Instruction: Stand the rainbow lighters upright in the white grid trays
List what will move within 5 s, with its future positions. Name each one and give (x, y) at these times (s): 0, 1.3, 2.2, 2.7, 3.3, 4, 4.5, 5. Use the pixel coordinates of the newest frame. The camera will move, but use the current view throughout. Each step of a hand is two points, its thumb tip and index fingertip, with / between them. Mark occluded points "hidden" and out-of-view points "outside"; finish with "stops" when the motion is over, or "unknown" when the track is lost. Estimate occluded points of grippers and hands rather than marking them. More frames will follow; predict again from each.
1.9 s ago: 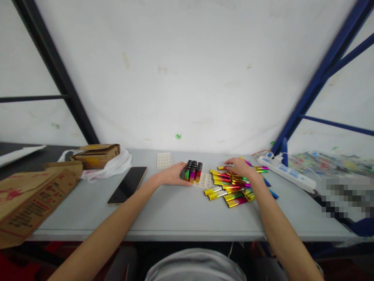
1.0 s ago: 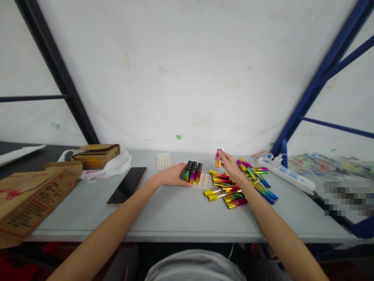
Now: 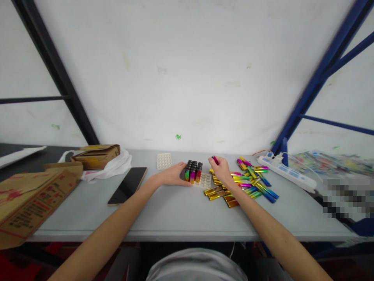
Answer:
magenta and gold lighter: (216, 161) (197, 176) stops
red and gold lighter: (216, 172) (216, 172) (216, 172) (217, 172) (219, 158) (216, 161) (214, 162) (208, 168)
right hand: (209, 157)/(214, 166) (196, 177)/(198, 170) (207, 164)/(206, 162) (217, 174)/(218, 174) (213, 159)/(214, 161) (207, 158)/(215, 167) (207, 158)/(213, 167) (206, 163)/(210, 170)

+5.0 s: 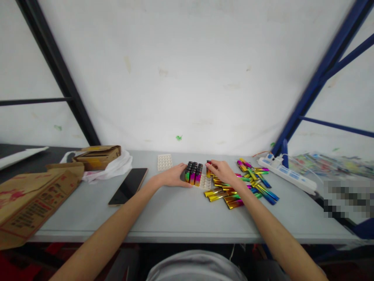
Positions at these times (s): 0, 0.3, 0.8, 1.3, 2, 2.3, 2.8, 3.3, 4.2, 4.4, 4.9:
gold lighter: hidden hidden (217, 173) (215, 165) (219, 159) (217, 161) (216, 161) (218, 159) (205, 175) stops
right hand: (206, 164)/(210, 171) (206, 168)/(209, 172) (215, 169)/(211, 166) (215, 166)/(213, 166) (217, 152)/(216, 161) (211, 157)/(218, 168) (209, 159)/(217, 167) (212, 157)/(215, 165) (204, 170)/(203, 166) stops

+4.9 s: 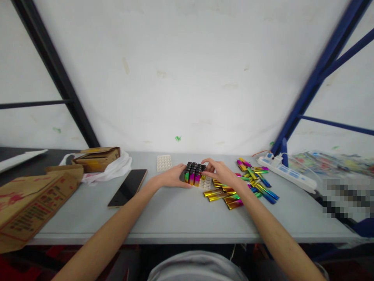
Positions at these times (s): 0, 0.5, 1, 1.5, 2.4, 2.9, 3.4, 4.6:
blue and gold lighter: hidden hidden (218, 171) (218, 160) (213, 164) (212, 166) (212, 162) (204, 177)
right hand: (203, 172)/(201, 165) (219, 178)/(218, 179) (214, 174)/(215, 174) (214, 157)/(218, 163) (211, 158)/(214, 169) (209, 158)/(212, 170) (211, 154)/(206, 163) (203, 171)/(205, 169)

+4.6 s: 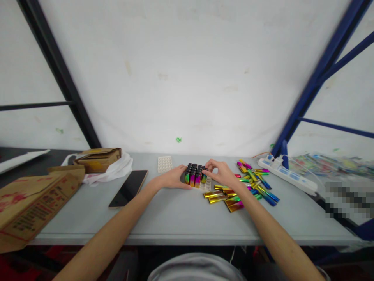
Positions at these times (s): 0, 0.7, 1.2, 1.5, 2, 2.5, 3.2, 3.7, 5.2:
red and gold lighter: (219, 180) (219, 180) (219, 180) (219, 180) (217, 166) (220, 160) (216, 164) (216, 164) (204, 180)
right hand: (203, 172)/(206, 170) (204, 173)/(206, 170) (207, 168)/(208, 168) (216, 174)/(218, 173) (215, 166)/(215, 166) (216, 156)/(214, 157) (210, 162)/(216, 171) (208, 161)/(215, 170) (204, 178)/(205, 173)

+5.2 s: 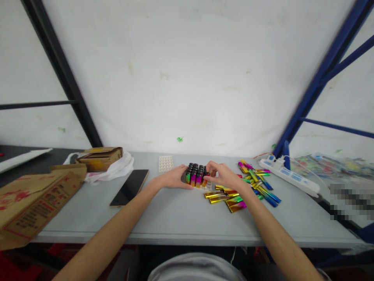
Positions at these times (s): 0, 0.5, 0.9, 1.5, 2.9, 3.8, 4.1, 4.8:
magenta and gold lighter: (199, 181) (199, 181) (199, 181) (196, 174) stops
red and gold lighter: hidden hidden (230, 179) (228, 174) (217, 163) (218, 165) (219, 164) (209, 171)
right hand: (205, 178)/(206, 173) (211, 171)/(215, 172) (225, 191)/(223, 186) (220, 166)/(219, 167) (210, 159)/(215, 169) (210, 161)/(215, 171) (213, 161)/(217, 169) (205, 168)/(205, 171)

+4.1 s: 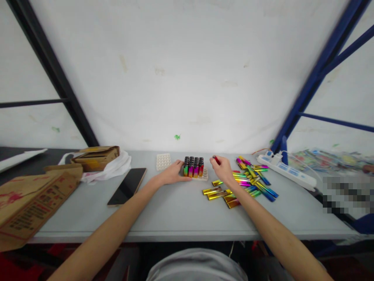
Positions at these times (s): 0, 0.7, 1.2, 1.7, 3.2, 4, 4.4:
red and gold lighter: (217, 161) (207, 168) (204, 167) hidden hidden hidden hidden
green and gold lighter: hidden hidden hidden (227, 170) (215, 158) (217, 160) (216, 162)
right hand: (211, 158)/(216, 166) (203, 165)/(203, 168) (202, 172)/(201, 166) (218, 180)/(216, 177) (210, 155)/(214, 165) (210, 156)/(217, 166) (211, 159)/(215, 167)

